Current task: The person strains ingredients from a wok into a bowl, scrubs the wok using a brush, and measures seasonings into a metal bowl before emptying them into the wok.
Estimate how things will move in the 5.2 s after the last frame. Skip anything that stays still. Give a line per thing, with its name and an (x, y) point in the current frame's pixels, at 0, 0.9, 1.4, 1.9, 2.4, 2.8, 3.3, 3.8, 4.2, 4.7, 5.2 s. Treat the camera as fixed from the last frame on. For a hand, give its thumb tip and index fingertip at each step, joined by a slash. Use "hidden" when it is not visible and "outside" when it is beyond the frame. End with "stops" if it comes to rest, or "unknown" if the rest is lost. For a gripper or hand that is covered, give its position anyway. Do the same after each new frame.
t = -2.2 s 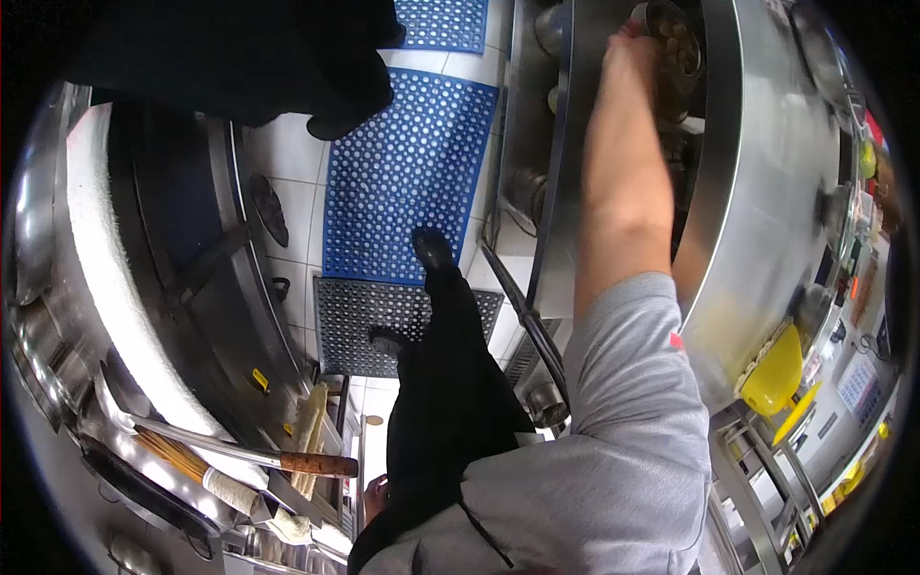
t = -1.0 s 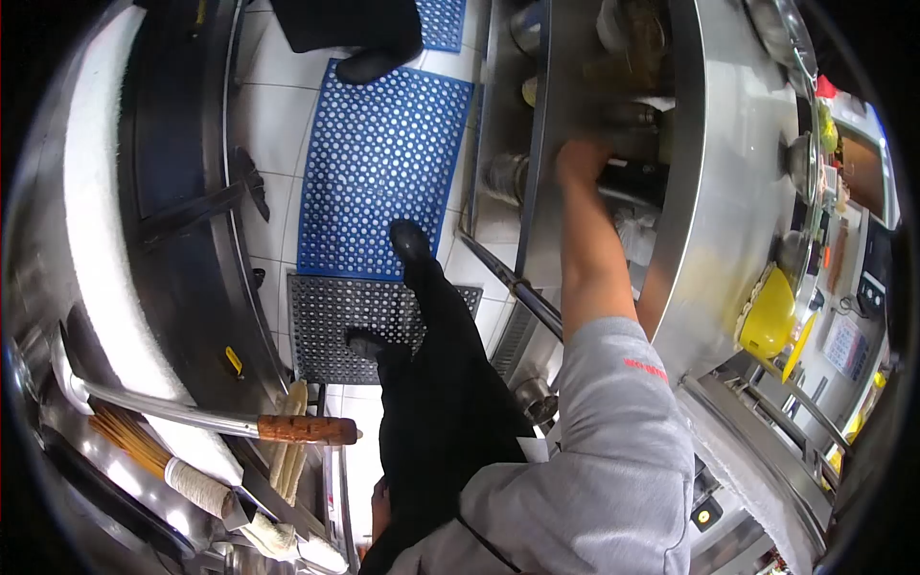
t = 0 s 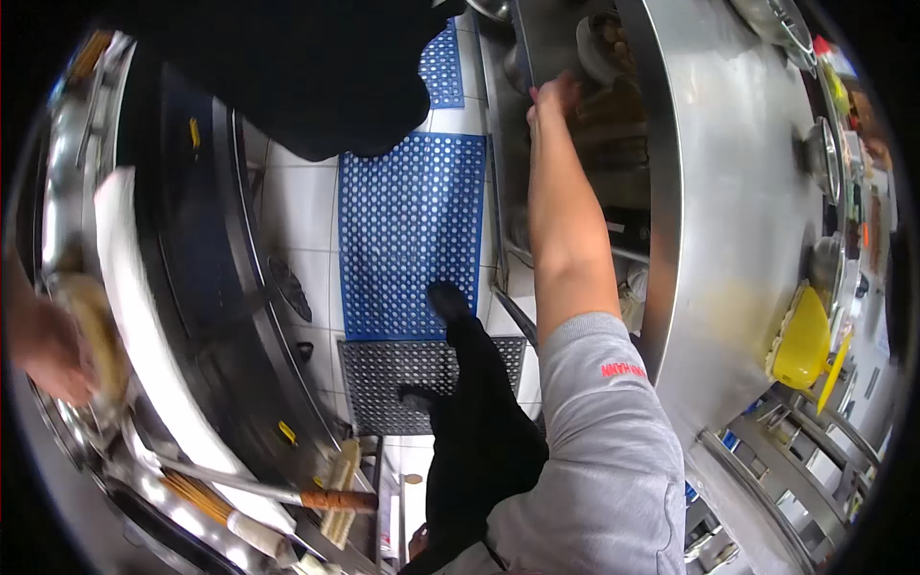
black flask with green base: (624, 230) (624, 230) (624, 230) (624, 230) (640, 267) (638, 311) (639, 306) (598, 298) stops
small steel bottle: (621, 152) (621, 152) (621, 152) (621, 152) (621, 152) (621, 152) (621, 152) (621, 152) (631, 158) (648, 200) (648, 219)
left hand: (422, 517)/(423, 512) (411, 500)/(413, 497) (416, 517)/(419, 513) (423, 529)/(426, 523) (434, 531)/(434, 523) (440, 528)/(440, 520) stops
right hand: (569, 74)/(564, 76) (600, 46)/(582, 45) (538, 115)/(542, 109) (571, 193)/(577, 184) (597, 238)/(601, 213) (587, 278)/(596, 271) (581, 280)/(594, 268) (575, 219)/(580, 220) (601, 153)/(605, 144) (616, 175)/(624, 163) (567, 164)/(570, 165)

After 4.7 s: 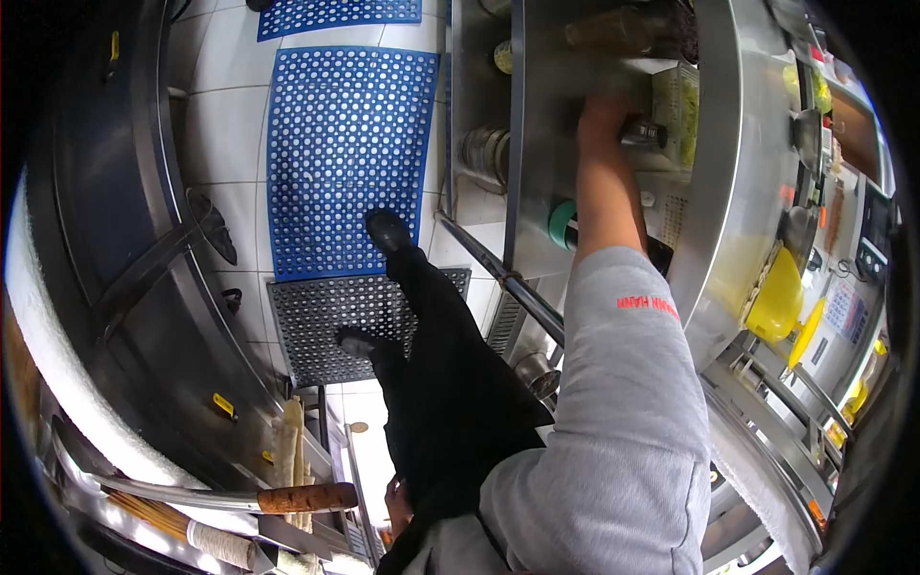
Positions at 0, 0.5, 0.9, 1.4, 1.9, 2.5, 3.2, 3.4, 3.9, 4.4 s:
translucent amber tumbler: (609, 32) (609, 32) (615, 29) (622, 69) (639, 102) hidden hidden hidden hidden hidden
steel pot of broth: hidden hidden hidden hidden hidden outside (283, 573) outside outside outside
left hand: (402, 481)/(400, 473) (401, 480)/(399, 472) (400, 477)/(400, 469) (401, 479)/(400, 472) (398, 479)/(398, 472) (386, 513)/(369, 499) outside outside outside outside
right hand: (592, 104)/(602, 94) (548, 82)/(549, 84) (564, 31)/(568, 22) (587, 58)/(595, 53) (597, 83)/(607, 72) (378, 94)/(392, 64) outside outside outside outside

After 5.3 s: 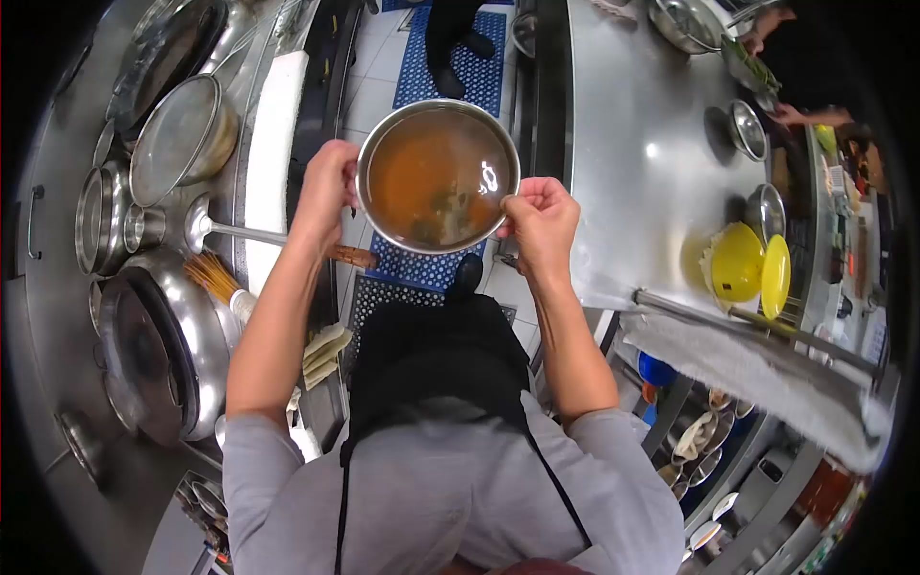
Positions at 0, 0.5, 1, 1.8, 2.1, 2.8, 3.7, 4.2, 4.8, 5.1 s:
steel pot of broth: (438, 177) (480, 146) (529, 144) (563, 124) (576, 110) (587, 98) (588, 102) (589, 104) hidden hidden
left hand: (353, 148)/(361, 160) (446, 100)/(447, 109) (513, 101)/(513, 110) (482, 101)/(481, 111) (437, 124)/(443, 126) (279, 188)/(288, 199) (367, 369)/(380, 356) (395, 397)/(398, 391) (383, 390)/(387, 388) (379, 368)/(384, 361)
right hand: (507, 197)/(515, 192) (512, 172)/(519, 172) (547, 172)/(552, 172) (569, 152)/(567, 150) (582, 128)/(577, 128) (590, 115)/(591, 115) (490, 257)/(494, 259) (533, 292)/(537, 296) (555, 286)/(569, 285) (501, 308)/(509, 310)

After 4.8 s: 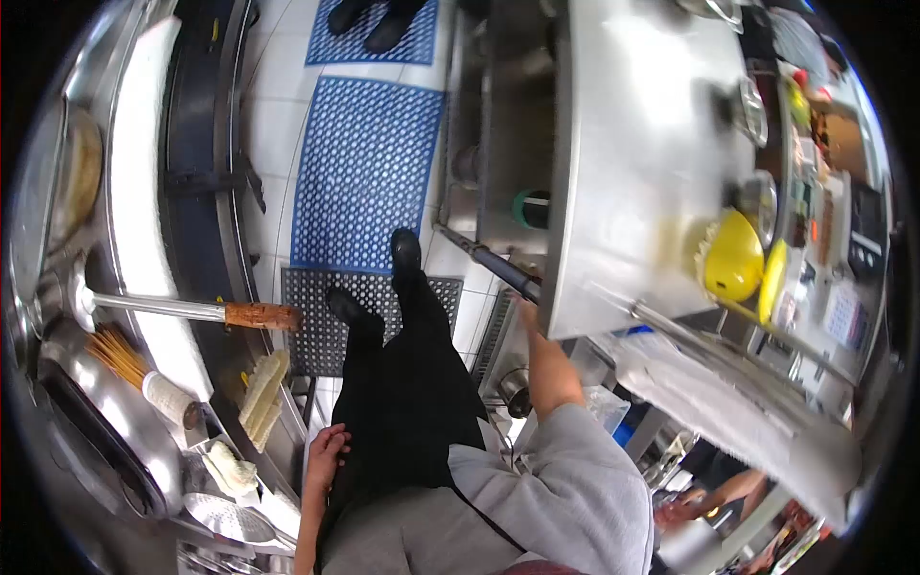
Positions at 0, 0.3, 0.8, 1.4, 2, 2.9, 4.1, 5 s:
steel pot of broth: hidden hidden hidden (561, 56) (558, 54) (533, 51) hidden hidden
crumpled pale wiping cloth: hidden (463, 334) (618, 248) (618, 248) (618, 248) (618, 248) (651, 151) (430, 275)
left hand: (341, 435)/(343, 427) (331, 420)/(334, 406) (333, 414)/(335, 403) (348, 418)/(347, 411) (345, 416)/(343, 408) (341, 417)/(340, 404) (287, 388)/(291, 387) (335, 437)/(336, 428)
right hand: (516, 272)/(531, 268) (471, 345)/(479, 341) (494, 227)/(505, 214) (553, 60)/(545, 58) (566, 57)/(558, 55) (517, 91)/(497, 96) (626, 127)/(667, 124) (452, 281)/(440, 264)

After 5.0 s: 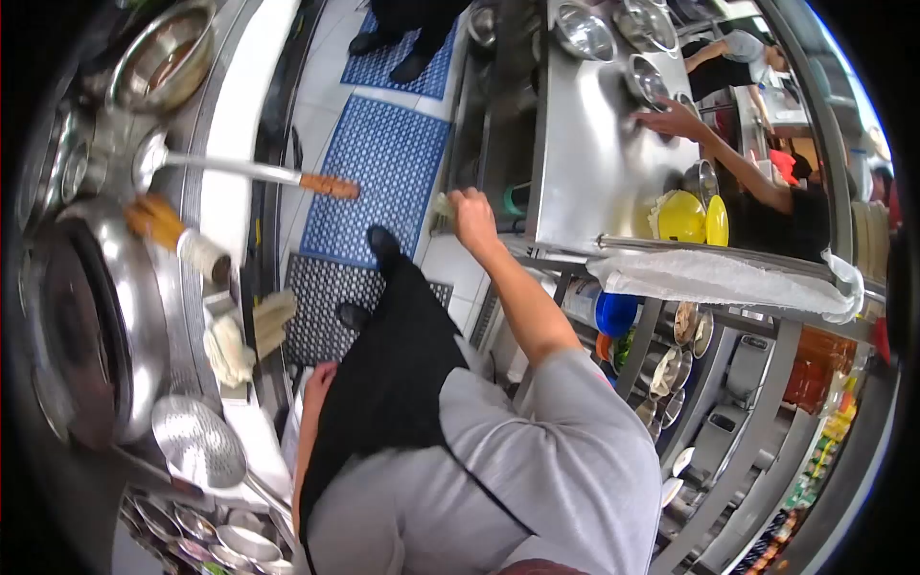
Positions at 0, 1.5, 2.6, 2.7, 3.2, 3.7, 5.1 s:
folded pale yellow cloth: (227, 351) (216, 454) (291, 521) (272, 519) (248, 505) (240, 482) (214, 473)
steel ladle with wooden handle: (244, 168) (218, 162) hidden hidden (88, 298) (198, 197) (223, 200)
bamboo wok brush: (178, 240) (178, 240) (178, 240) (178, 240) (178, 240) (178, 240) (106, 275)
left hand: (334, 371)/(335, 365) (206, 468)/(194, 428) (278, 527)/(279, 514) (259, 526)/(257, 511) (237, 514)/(228, 488) (226, 490)/(221, 463) (203, 476)/(200, 453)
right hand: (463, 210)/(455, 196) (258, 199)/(261, 187) unknown

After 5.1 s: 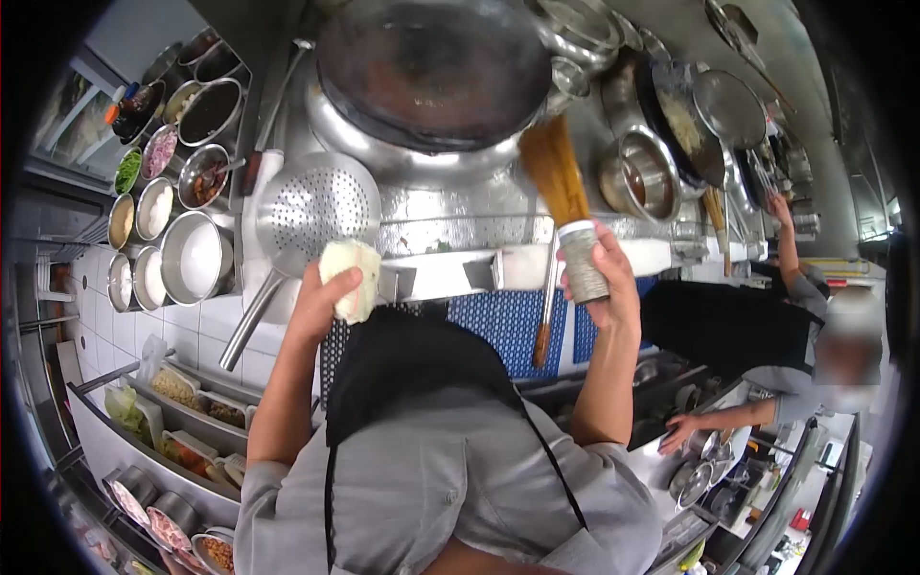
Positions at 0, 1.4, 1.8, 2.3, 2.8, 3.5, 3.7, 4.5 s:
folded pale yellow cloth: (351, 279) (444, 203) (465, 182) (479, 171) (473, 170) stops
bamboo wok brush: (566, 208) (490, 118) (477, 110) (456, 30) (446, 37) (397, 44) (435, 104) (519, 95)
left hand: (356, 270)/(362, 255) (475, 196)/(476, 157) (479, 190)/(474, 156) (478, 183)/(471, 155) (469, 184)/(465, 156) stops
right hand: (592, 247)/(589, 217) (480, 172)/(493, 164) (495, 152)/(500, 149) (457, 60)/(464, 45) (459, 63)/(460, 46) (406, 62)/(409, 36) (482, 121)/(462, 89) (548, 117)/(540, 103)

